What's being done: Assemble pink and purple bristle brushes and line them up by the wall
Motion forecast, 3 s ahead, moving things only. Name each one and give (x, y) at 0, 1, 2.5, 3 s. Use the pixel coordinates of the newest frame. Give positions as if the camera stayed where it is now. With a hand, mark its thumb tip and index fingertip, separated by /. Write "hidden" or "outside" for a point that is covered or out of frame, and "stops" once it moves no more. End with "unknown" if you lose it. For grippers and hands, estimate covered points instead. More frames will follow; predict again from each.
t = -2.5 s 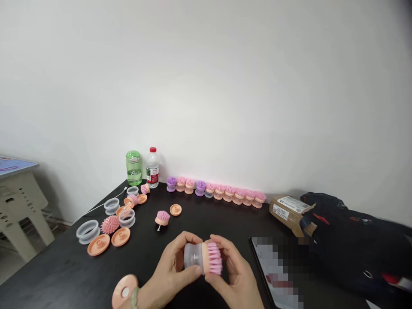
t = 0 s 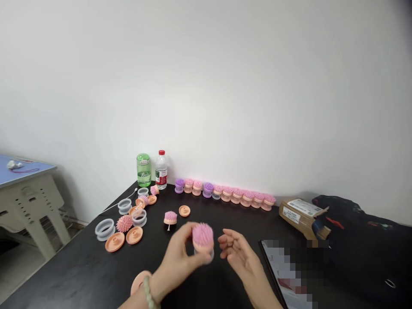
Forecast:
pink bristle brush head: (203, 236) (190, 234) (195, 247) (198, 247)
clear plastic brush body: (205, 254) (202, 245) (203, 259) (212, 252)
peach round lid: (140, 283) (221, 236) (214, 255) (223, 254)
left hand: (212, 254)/(205, 230) (202, 247)/(195, 227) (206, 240)/(208, 259) (215, 256)/(207, 250)
right hand: (222, 255)/(221, 235) (223, 242)/(220, 225) (217, 269)/(209, 255) (210, 271)/(219, 232)

